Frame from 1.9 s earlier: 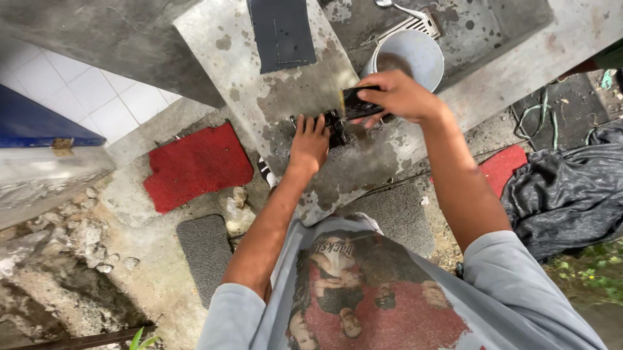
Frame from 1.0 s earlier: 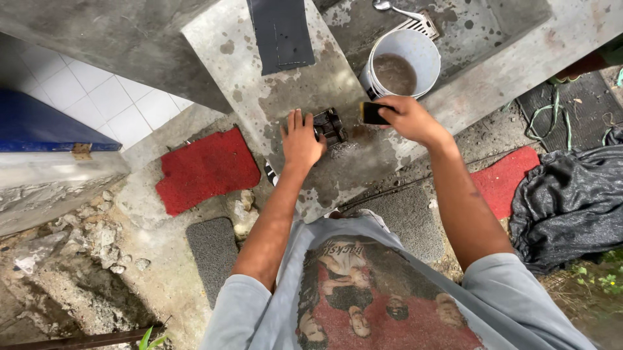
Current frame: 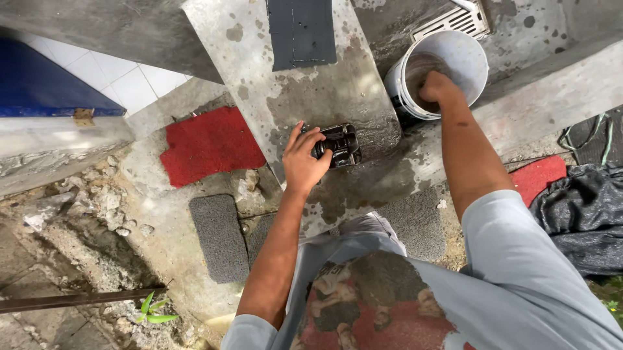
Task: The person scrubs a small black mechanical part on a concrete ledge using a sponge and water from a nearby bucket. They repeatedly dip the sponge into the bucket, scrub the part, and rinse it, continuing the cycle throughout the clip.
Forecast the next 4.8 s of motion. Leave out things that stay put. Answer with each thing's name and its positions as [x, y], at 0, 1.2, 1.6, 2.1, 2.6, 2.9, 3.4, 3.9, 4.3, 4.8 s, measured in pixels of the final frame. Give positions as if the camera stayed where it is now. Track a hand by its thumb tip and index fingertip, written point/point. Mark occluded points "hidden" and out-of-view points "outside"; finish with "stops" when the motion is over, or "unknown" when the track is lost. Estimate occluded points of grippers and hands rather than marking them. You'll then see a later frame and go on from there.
black metal mechanical part: [334, 147] [343, 125] [345, 130] [337, 135] [339, 130] [340, 130] [343, 132] [344, 137] [345, 144] [341, 140]
black and yellow sponge: hidden [373, 125] [384, 138] [399, 154] [407, 174] [405, 173] [393, 166] [384, 166] [376, 166] [410, 185]
left hand: [324, 148]/[320, 140] [349, 145]/[347, 135] [348, 132]/[353, 121] [337, 156]/[321, 117] [339, 135]/[324, 116] [338, 140]/[328, 116] [340, 142]/[338, 121] [342, 145]/[340, 123] [356, 139]/[321, 97] [342, 144]/[322, 108]
right hand: [414, 93]/[416, 85] [378, 133]/[374, 118] [390, 168]/[382, 143] [405, 172]/[401, 152] [409, 180]/[408, 164] [409, 182]/[407, 167] [398, 172]/[396, 157] [362, 157]/[357, 144] [379, 173]/[374, 158] [415, 186]/[415, 176]

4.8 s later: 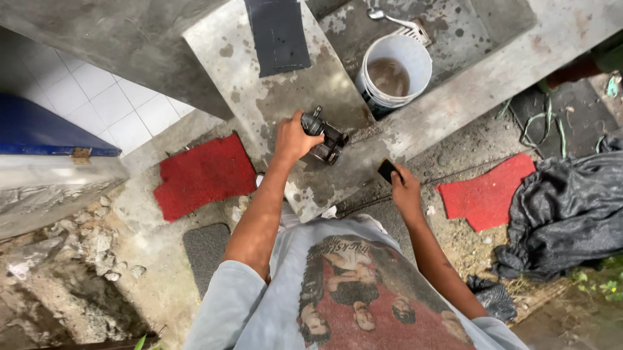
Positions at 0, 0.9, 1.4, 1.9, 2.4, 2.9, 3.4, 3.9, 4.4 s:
black metal mechanical part: [322, 136] [322, 121] [311, 133] [317, 133] [324, 131] stops
black and yellow sponge: [389, 172] [380, 177] [372, 163] hidden hidden hidden hidden hidden hidden
left hand: [323, 138]/[303, 111] [323, 132]/[314, 98] [310, 130]/[281, 120] [315, 126]/[297, 119] [319, 129]/[311, 120] [320, 129]/[313, 125] stops
right hand: [393, 172]/[392, 164] [382, 176]/[380, 168] [375, 162]/[372, 153] [346, 154]/[342, 137] [340, 178]/[329, 155] [334, 171]/[324, 143] [335, 177]/[327, 141] stops

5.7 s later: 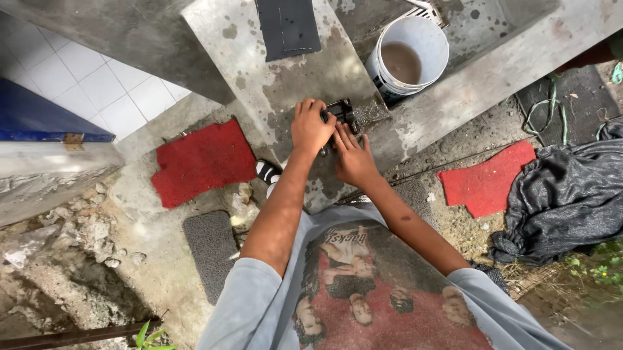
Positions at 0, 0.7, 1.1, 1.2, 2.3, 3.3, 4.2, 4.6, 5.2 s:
black and yellow sponge: hidden hidden hidden hidden [398, 142] [409, 59] [396, 99] [429, 91] hidden
left hand: [328, 116]/[323, 111] [330, 114]/[324, 109] [327, 112]/[321, 108] [327, 113]/[321, 108] [330, 129]/[296, 113] [330, 123]/[308, 97] [336, 117]/[321, 82] [338, 117]/[330, 76] [326, 140]/[308, 137]
right hand: [343, 163]/[337, 128] [341, 162]/[338, 127] [342, 164]/[336, 129] [341, 163]/[335, 128] [406, 154]/[396, 135] [404, 52]/[401, 49] [400, 95]/[393, 89] [430, 90]/[424, 84] [393, 75]/[389, 74]

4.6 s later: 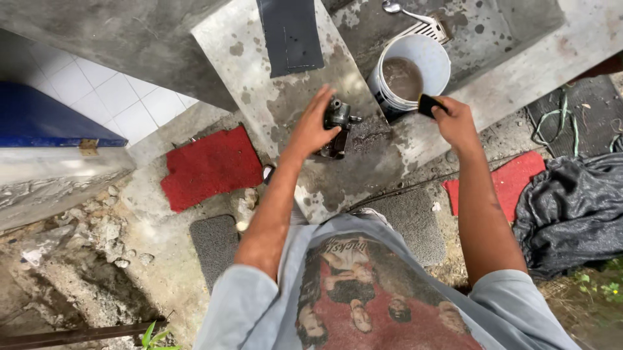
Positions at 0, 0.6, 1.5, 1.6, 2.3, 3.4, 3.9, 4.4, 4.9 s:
left hand: [339, 130]/[332, 91] [328, 152]/[310, 149] [321, 130]/[315, 114] [321, 129]/[315, 113] [322, 126]/[315, 111] [321, 123]/[313, 108] [321, 128]/[313, 112] [322, 138]/[313, 117] [321, 136]/[312, 117]
right hand: [431, 105]/[426, 99] [396, 89]/[392, 87] [343, 164]/[332, 145] [342, 162]/[331, 142] [343, 163]/[331, 141] stops

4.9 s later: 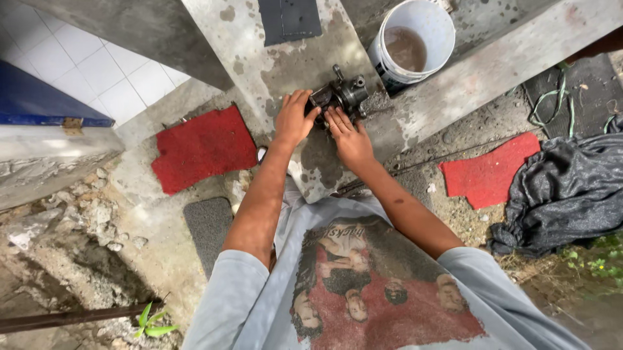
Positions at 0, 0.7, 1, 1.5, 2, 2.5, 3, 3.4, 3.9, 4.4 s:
right hand: [344, 139]/[329, 114] [345, 141]/[330, 116] [343, 141]/[329, 118] [342, 138]/[329, 113] [342, 136]/[328, 113] [343, 137]/[329, 114] [336, 136]/[327, 114] [341, 138]/[327, 115] [344, 140]/[328, 116] [363, 149]/[342, 126]

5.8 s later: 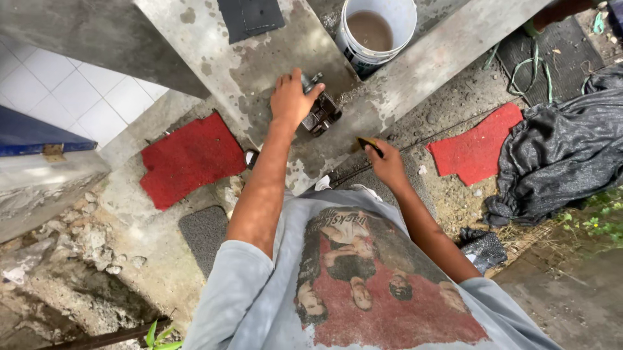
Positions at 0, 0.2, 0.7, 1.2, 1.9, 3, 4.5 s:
black metal mechanical part: [317, 106] [316, 109] [315, 110] [313, 112] [317, 110] [319, 119] [305, 98]
black and yellow sponge: [370, 147] [346, 128] [334, 125] [327, 134] [332, 131] [361, 49] [334, 102]
left hand: [324, 87]/[300, 71] [318, 89]/[291, 78] [321, 89]/[293, 78] [319, 92]/[296, 77] [319, 88]/[294, 80] [312, 87]/[306, 94] [322, 134]/[325, 129]
right hand: [367, 146]/[364, 137] [353, 136]/[346, 117] [342, 138]/[330, 120] [342, 143]/[323, 124] [339, 138]/[333, 129] [351, 49]/[349, 49] [341, 109]/[331, 99]

